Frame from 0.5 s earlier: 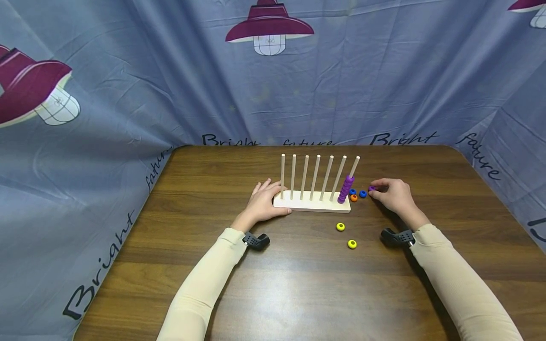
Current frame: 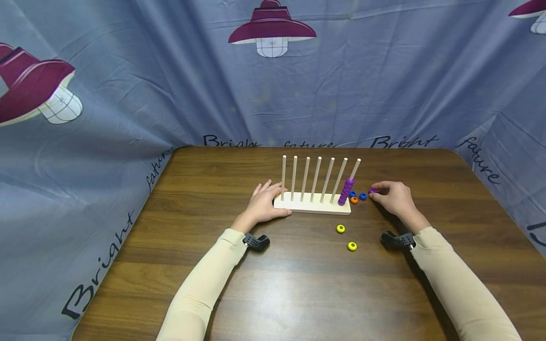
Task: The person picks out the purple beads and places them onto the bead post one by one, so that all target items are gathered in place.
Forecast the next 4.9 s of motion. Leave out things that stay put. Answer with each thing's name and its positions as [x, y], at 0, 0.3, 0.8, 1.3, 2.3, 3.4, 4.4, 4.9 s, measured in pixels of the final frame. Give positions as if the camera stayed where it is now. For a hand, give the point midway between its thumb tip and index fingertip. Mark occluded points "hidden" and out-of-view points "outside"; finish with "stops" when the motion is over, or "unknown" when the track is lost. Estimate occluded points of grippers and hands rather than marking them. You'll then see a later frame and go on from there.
purple bead: [373, 191] [373, 192] [374, 187] [369, 181] [367, 163] [359, 158] [360, 159] [354, 174]
right hand: [378, 192] [379, 191] [378, 187] [374, 181] [373, 163] [363, 158] stops

